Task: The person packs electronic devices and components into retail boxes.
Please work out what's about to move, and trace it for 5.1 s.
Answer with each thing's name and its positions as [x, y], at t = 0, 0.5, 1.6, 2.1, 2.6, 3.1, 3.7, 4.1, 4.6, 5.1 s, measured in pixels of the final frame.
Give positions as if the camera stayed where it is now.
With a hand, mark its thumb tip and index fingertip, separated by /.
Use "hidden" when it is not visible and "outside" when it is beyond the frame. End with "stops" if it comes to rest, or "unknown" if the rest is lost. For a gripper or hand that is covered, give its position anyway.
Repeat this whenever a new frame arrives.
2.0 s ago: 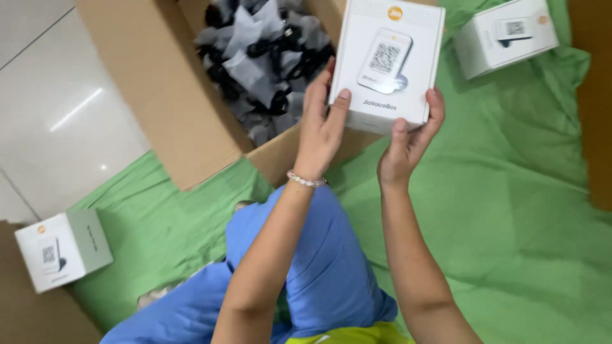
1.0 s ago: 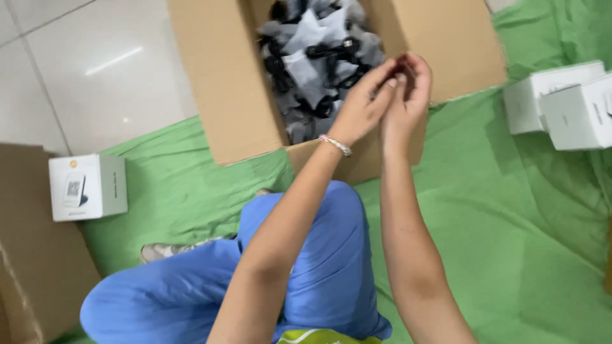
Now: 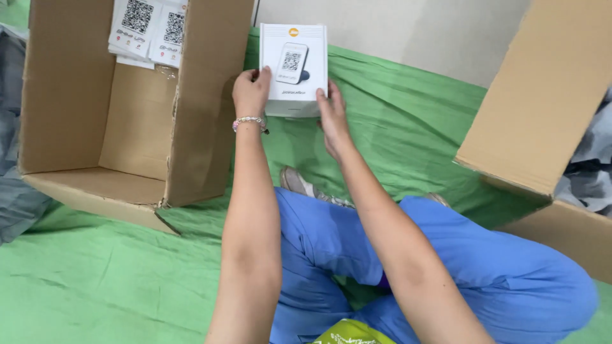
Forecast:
white JioVoiceBox retail box: [293, 70] [369, 102] [390, 103] [394, 113] [375, 116] stops
white folded cardboard insert: hidden hidden hidden [386, 106] [383, 113] [380, 115] [295, 89] [324, 105] [323, 111] [323, 111]
power adapter in translucent wrap: hidden hidden hidden hidden hidden hidden [372, 118] [372, 115] [371, 113] [374, 98]
left hand: [267, 68]/[259, 73] [350, 101]/[333, 96] [368, 120]/[373, 111] [302, 48]/[344, 53] [366, 115]/[370, 83] [362, 139]/[378, 96] [306, 102]/[256, 80] [339, 123]/[304, 87] [360, 104]/[358, 103] [374, 122]/[370, 88]
right hand: [316, 91]/[328, 78] [398, 130]/[392, 129] [388, 156]/[385, 139] [386, 150]/[383, 135] [373, 158]/[369, 150] [400, 161]/[397, 142] [394, 139]/[393, 119] [369, 133]/[369, 101] [373, 134]/[375, 112] [388, 99]/[384, 86]

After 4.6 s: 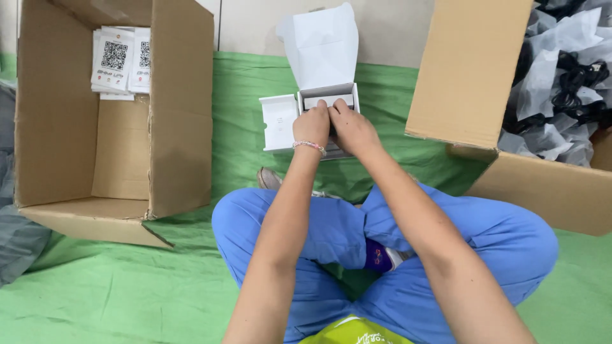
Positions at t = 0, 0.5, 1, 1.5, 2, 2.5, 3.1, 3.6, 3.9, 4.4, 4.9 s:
white JioVoiceBox retail box: [330, 120] [330, 120] [330, 120] [330, 120] [330, 120] [330, 120] [330, 126] [343, 127] stops
white folded cardboard insert: [279, 122] [279, 122] [279, 122] [279, 122] [279, 122] [279, 122] [279, 122] [276, 118] [333, 137] [344, 115] [340, 118]
power adapter in translucent wrap: [330, 118] [329, 104] [333, 99] [298, 80] [347, 80] hidden hidden hidden hidden hidden hidden
coiled black cable: [332, 122] [335, 118] [338, 114] [334, 131] [437, 96] [580, 141] hidden hidden hidden hidden hidden
left hand: [321, 111]/[320, 111] [336, 127]/[327, 95] [323, 111]/[318, 93] [304, 82]/[299, 82] [350, 86]/[347, 79] [510, 132]/[518, 101] [287, 159]/[272, 93] [284, 147]/[266, 85] [323, 176]/[331, 95] [315, 128]/[318, 99] [316, 125]/[305, 103]
right hand: [337, 138]/[335, 117] [343, 103]/[337, 92] [337, 126]/[338, 125] [334, 124]/[335, 124] [362, 91]/[375, 65] [554, 95]/outside [313, 160]/[326, 158] [345, 141]/[340, 132] [357, 129]/[357, 99] [365, 138]/[374, 130] [374, 137]/[377, 129]

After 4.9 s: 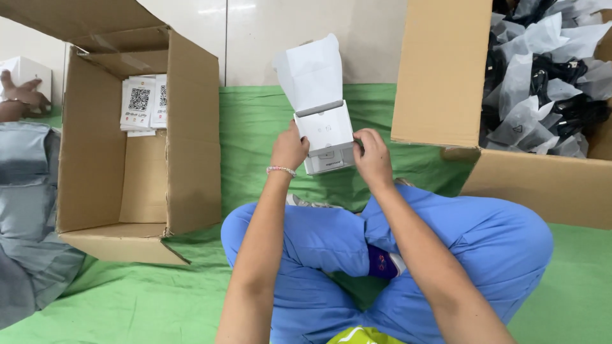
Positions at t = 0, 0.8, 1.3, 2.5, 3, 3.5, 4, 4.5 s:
left hand: [305, 139]/[294, 119] [306, 137]/[291, 117] [307, 140]/[286, 115] [302, 131]/[286, 110] [302, 135]/[284, 114] [311, 150]/[293, 110] [311, 153]/[294, 115] [317, 164]/[306, 128]
right hand: [355, 143]/[356, 135] [354, 142]/[357, 134] [352, 145]/[352, 118] [318, 183]/[326, 157] [322, 173]/[330, 164] [350, 137]/[346, 116] [351, 134]/[350, 116] [351, 136]/[345, 120]

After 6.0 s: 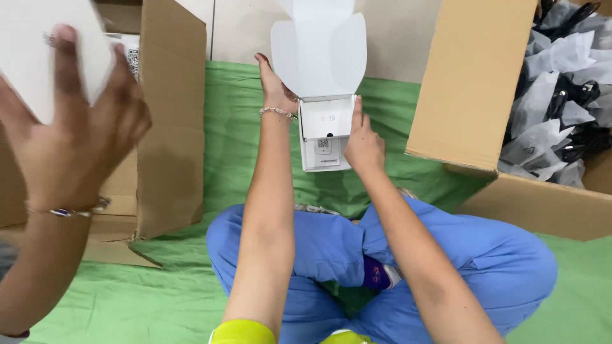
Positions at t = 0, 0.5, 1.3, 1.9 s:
left hand: [257, 52]/[300, 51] [278, 83]/[304, 80] [298, 102]/[313, 102] [313, 122]/[288, 117]
right hand: [356, 141]/[364, 96] [353, 140]/[382, 102] [348, 134]/[351, 116] [369, 141]/[366, 135]

